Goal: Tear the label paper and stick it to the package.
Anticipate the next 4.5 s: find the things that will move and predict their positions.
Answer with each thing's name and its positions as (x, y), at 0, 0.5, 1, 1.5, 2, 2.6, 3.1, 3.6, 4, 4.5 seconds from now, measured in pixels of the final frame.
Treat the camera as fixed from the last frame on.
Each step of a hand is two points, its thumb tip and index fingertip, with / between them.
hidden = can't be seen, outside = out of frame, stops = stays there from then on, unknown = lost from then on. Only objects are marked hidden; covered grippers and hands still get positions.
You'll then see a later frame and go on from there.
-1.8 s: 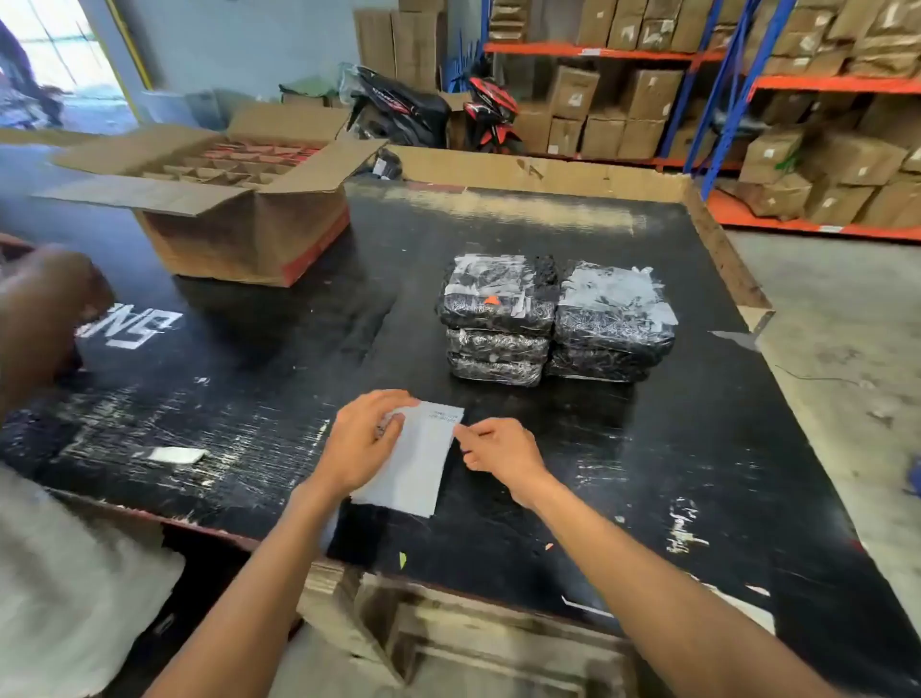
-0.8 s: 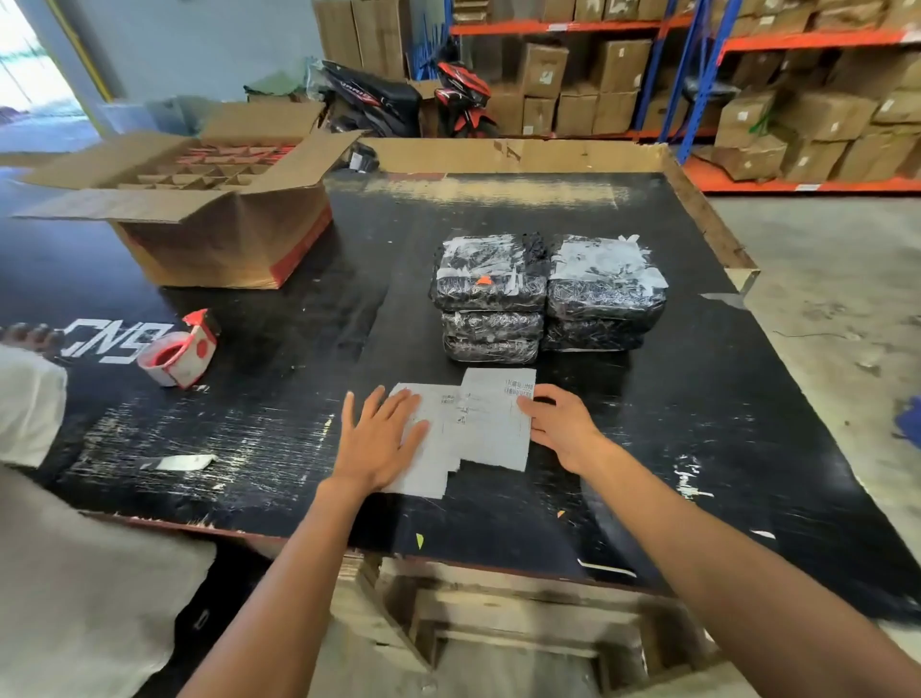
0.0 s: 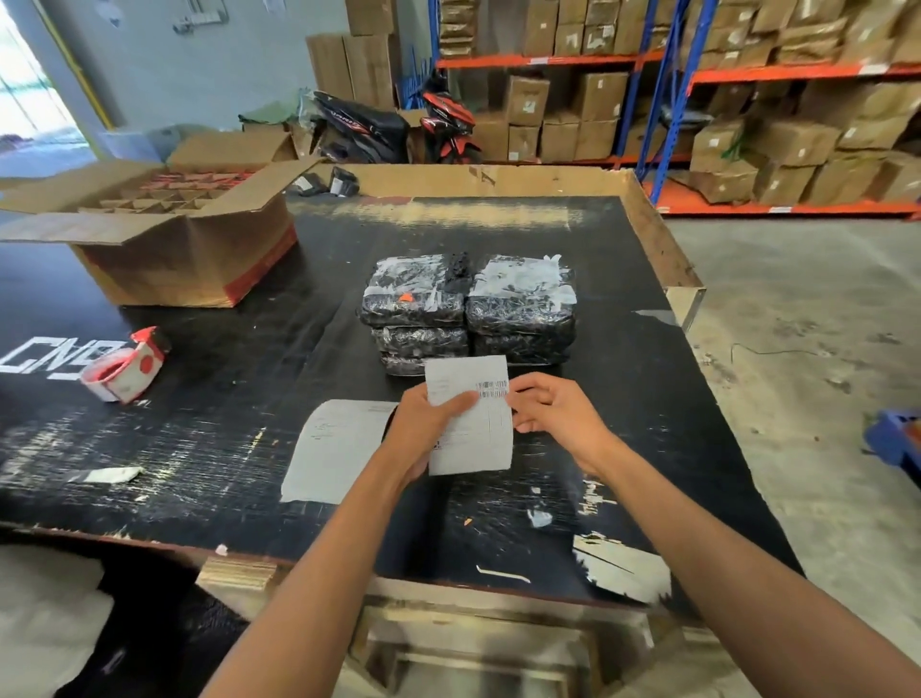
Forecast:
white shipping label: (469, 414) (457, 387) (452, 374) (452, 370) (473, 368) (500, 385) (507, 359) (510, 379) (515, 373) (508, 366)
left hand: (476, 398)/(472, 388) (466, 365)/(467, 355) (462, 354)/(462, 345) (461, 351)/(462, 341) (482, 349)/(470, 333) (492, 339)/(489, 338) (474, 333)/(476, 333) (485, 339)/(488, 332) (491, 329)/(505, 317) (481, 335)/(504, 306)
right hand: (507, 400)/(503, 395) (503, 362)/(494, 364) (496, 351)/(488, 356) (495, 348)/(487, 356) (496, 341)/(489, 347) (489, 348)/(489, 360) (511, 347)/(506, 356) (507, 327)/(504, 330) (510, 320)/(504, 327) (480, 337)/(499, 316)

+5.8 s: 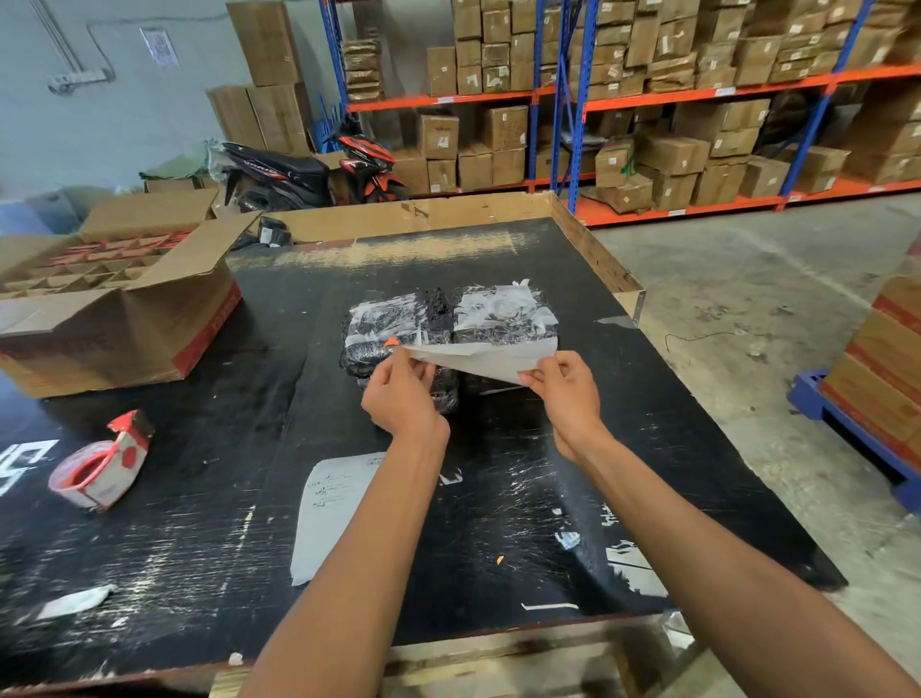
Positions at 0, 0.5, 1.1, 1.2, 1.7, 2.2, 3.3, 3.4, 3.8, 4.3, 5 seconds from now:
white shipping label: (472, 357) (431, 359) (467, 382) (471, 380) (507, 375) (544, 344) (548, 376) (520, 331) (504, 288) stops
blank label backing sheet: (515, 364) (516, 468) (470, 519) stops
left hand: (403, 348)/(415, 353) (377, 343)/(386, 352) (423, 355)/(432, 358) (430, 350)/(438, 352) (502, 330)/(476, 363) (498, 366)/(491, 375) (524, 350)/(524, 351) (492, 314)/(496, 318) (470, 287)/(476, 285) (469, 297)/(480, 302) (479, 300)/(474, 291)
right hand: (544, 363)/(537, 362) (540, 450)/(543, 446) (484, 383)/(485, 369) (488, 376)/(490, 369) (523, 353)/(527, 358) (586, 339)/(589, 340) (567, 328)/(554, 317) (582, 307)/(563, 308) (538, 269)/(527, 276) (522, 296)/(526, 289) (517, 307)/(528, 293)

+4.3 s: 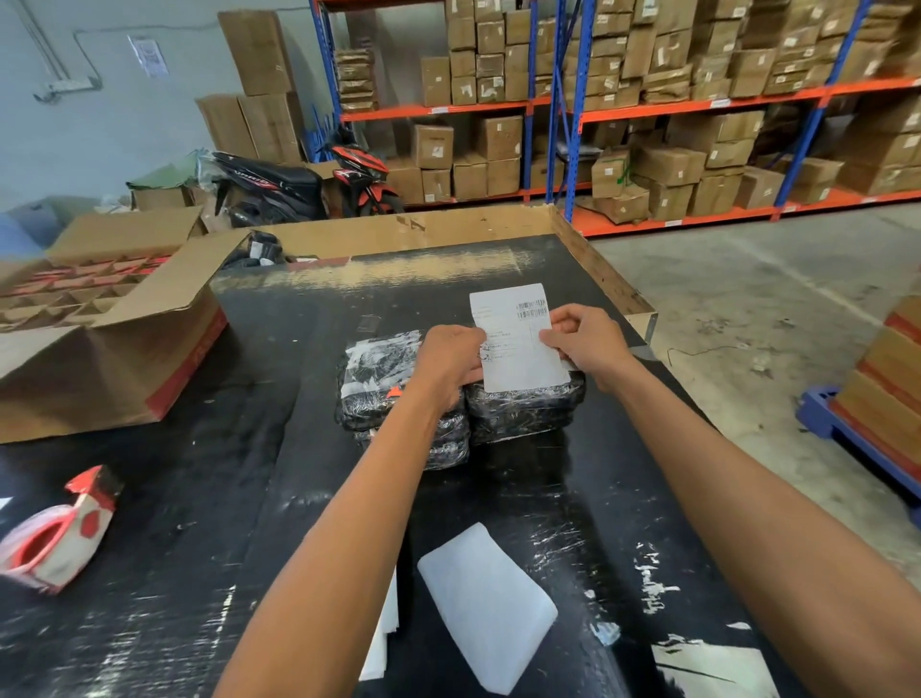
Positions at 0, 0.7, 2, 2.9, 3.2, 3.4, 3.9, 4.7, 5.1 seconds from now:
white shipping label: (518, 338) (520, 336) (520, 359) (525, 366) (551, 355) (603, 372) (640, 411) (653, 407) (653, 407)
white shipping label: (311, 571) (311, 571) (311, 571) (311, 571) (311, 571) (311, 571) (311, 571) (311, 571) (358, 574)
black plastic-wrapped package: (522, 379) (522, 379) (522, 379) (518, 377) (543, 367) (597, 383) (639, 422) (656, 416) (656, 416)
left hand: (481, 340)/(493, 345) (493, 344)/(486, 331) (505, 340)/(490, 321) (511, 332)/(497, 293) (527, 315)/(506, 276) (539, 333)/(530, 332) (545, 378)/(528, 357) (460, 491)/(468, 492) (331, 561)/(336, 531)
right hand: (539, 335)/(543, 326) (534, 348)/(546, 332) (530, 332)/(511, 328) (551, 319)/(558, 339) (582, 320)/(570, 347) (629, 339)/(614, 369) (666, 368)/(675, 403) (515, 497)/(499, 494) (376, 545)/(403, 554)

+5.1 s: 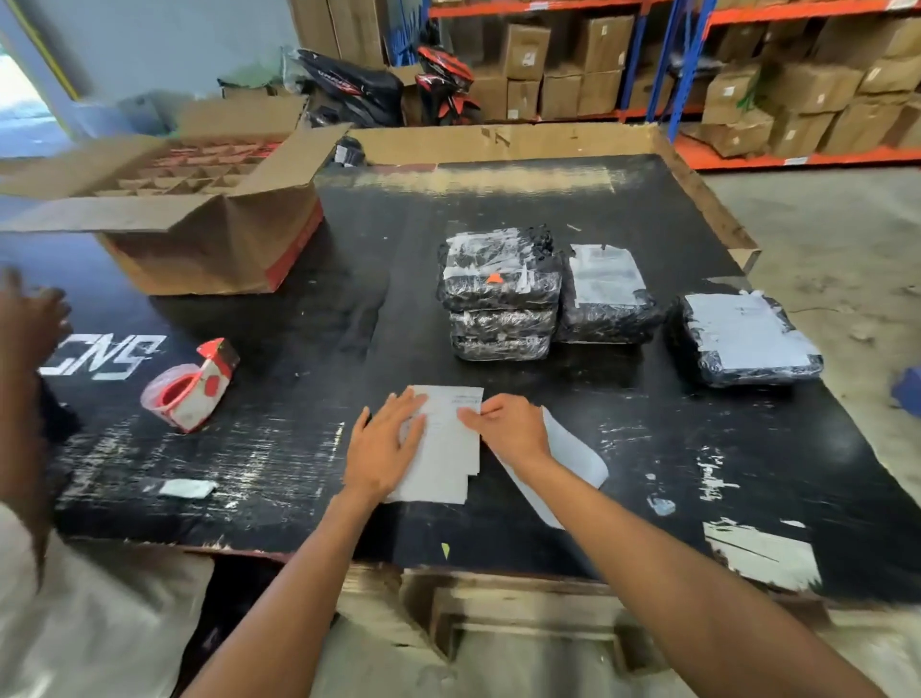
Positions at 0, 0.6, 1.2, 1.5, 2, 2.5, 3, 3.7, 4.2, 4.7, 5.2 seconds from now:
white shipping label: (439, 436) (451, 434) (560, 379) (602, 383) (594, 383) (578, 385) (577, 392) (570, 393) (572, 395) (651, 394) (678, 392)
left hand: (422, 417)/(425, 398) (412, 416)/(415, 397) (512, 358)/(519, 387) (591, 376)/(595, 360) (595, 347)/(590, 340) (583, 352)/(581, 341) (589, 354)/(586, 345) (584, 359)/(578, 348) (586, 361)/(583, 351) (614, 341)/(586, 302) (648, 339)/(645, 328)
right hand: (460, 411)/(480, 425) (465, 414)/(480, 417) (577, 364)/(573, 347) (631, 338)/(629, 329) (641, 344)/(637, 340) (641, 347)/(632, 349) (640, 356)/(629, 359) (638, 361)/(627, 368) (640, 361)/(632, 370) (642, 344)/(640, 349) (646, 332)/(643, 336)

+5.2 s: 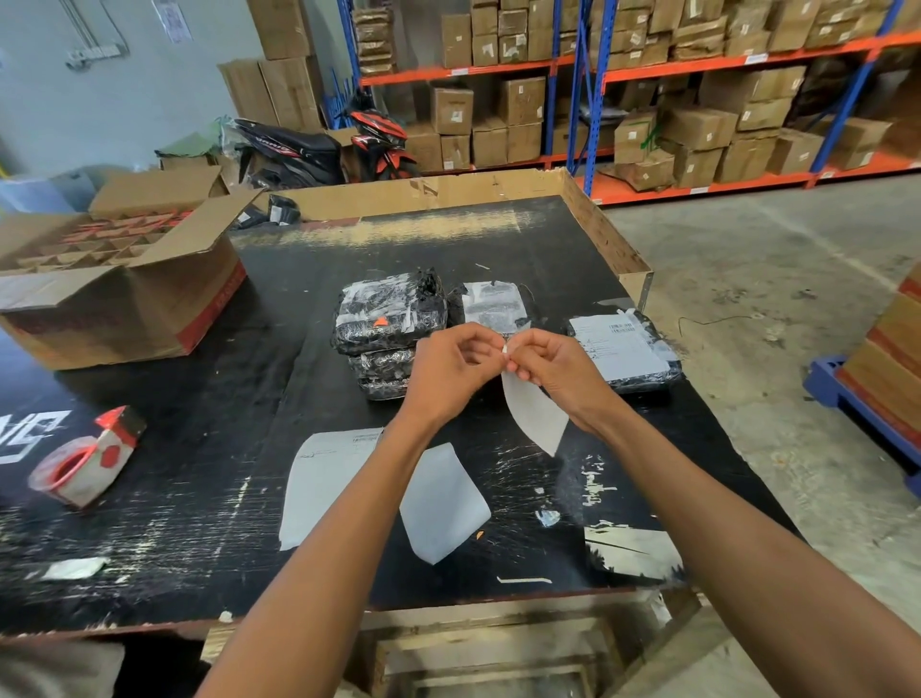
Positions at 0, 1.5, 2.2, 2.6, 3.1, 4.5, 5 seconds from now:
white shipping label: (534, 404) (481, 341) (479, 407) (473, 398) (470, 394) (516, 414) (524, 373)
left hand: (506, 360)/(503, 350) (457, 349)/(440, 344) (484, 370)/(446, 325) (476, 352)/(476, 348) (476, 347)/(477, 346) (506, 352)/(504, 352) (490, 347)/(495, 346)
right hand: (508, 354)/(503, 358) (531, 351)/(528, 338) (518, 373)/(514, 355) (530, 362)/(516, 362) (519, 365)/(513, 370) (512, 366)/(507, 375) (535, 366)/(530, 370)

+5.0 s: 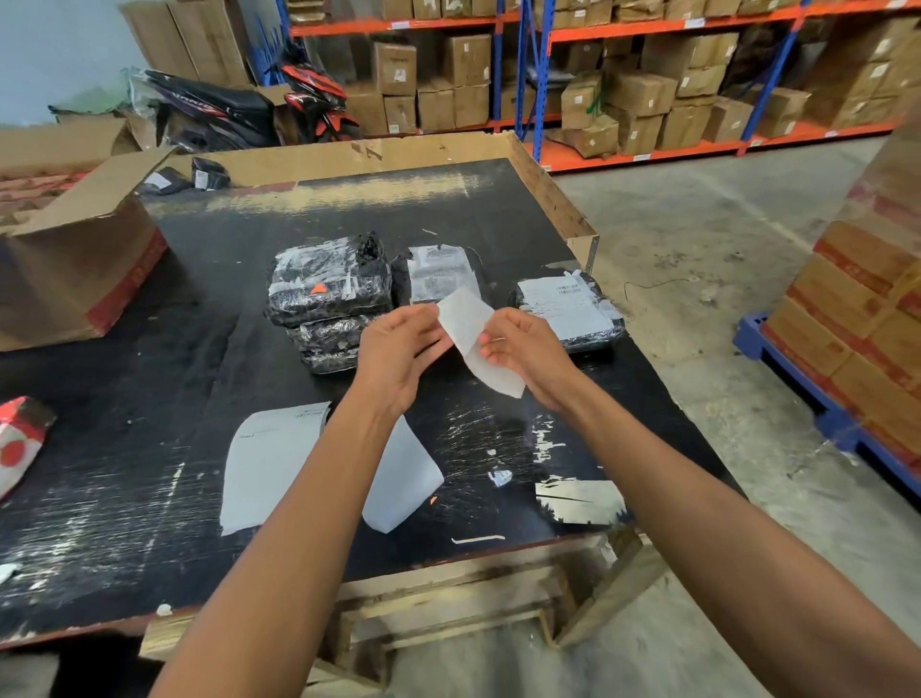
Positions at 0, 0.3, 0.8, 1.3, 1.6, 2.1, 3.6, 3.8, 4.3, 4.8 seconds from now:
white shipping label: (472, 337) (470, 326) (391, 281) (430, 284) (485, 332) (471, 329) (443, 261) (444, 262) (441, 256) (446, 277)
blank label backing sheet: hidden hidden (513, 345) (434, 422) stops
left hand: (436, 312)/(441, 311) (448, 320)/(454, 320) (348, 270)/(351, 266) (398, 254)/(394, 255) (451, 353)/(454, 347) (413, 366)/(424, 316) (410, 262)/(415, 263) (414, 273)/(413, 265) (429, 286)/(392, 246) (425, 269)/(433, 258)
right hand: (483, 330)/(478, 334) (480, 320)/(481, 327) (551, 383)/(531, 371) (468, 355)/(462, 364) (510, 292)/(481, 326) (482, 334)/(480, 322) (461, 274)/(467, 263) (460, 277)/(467, 264) (462, 275)/(481, 251) (465, 260)/(448, 262)

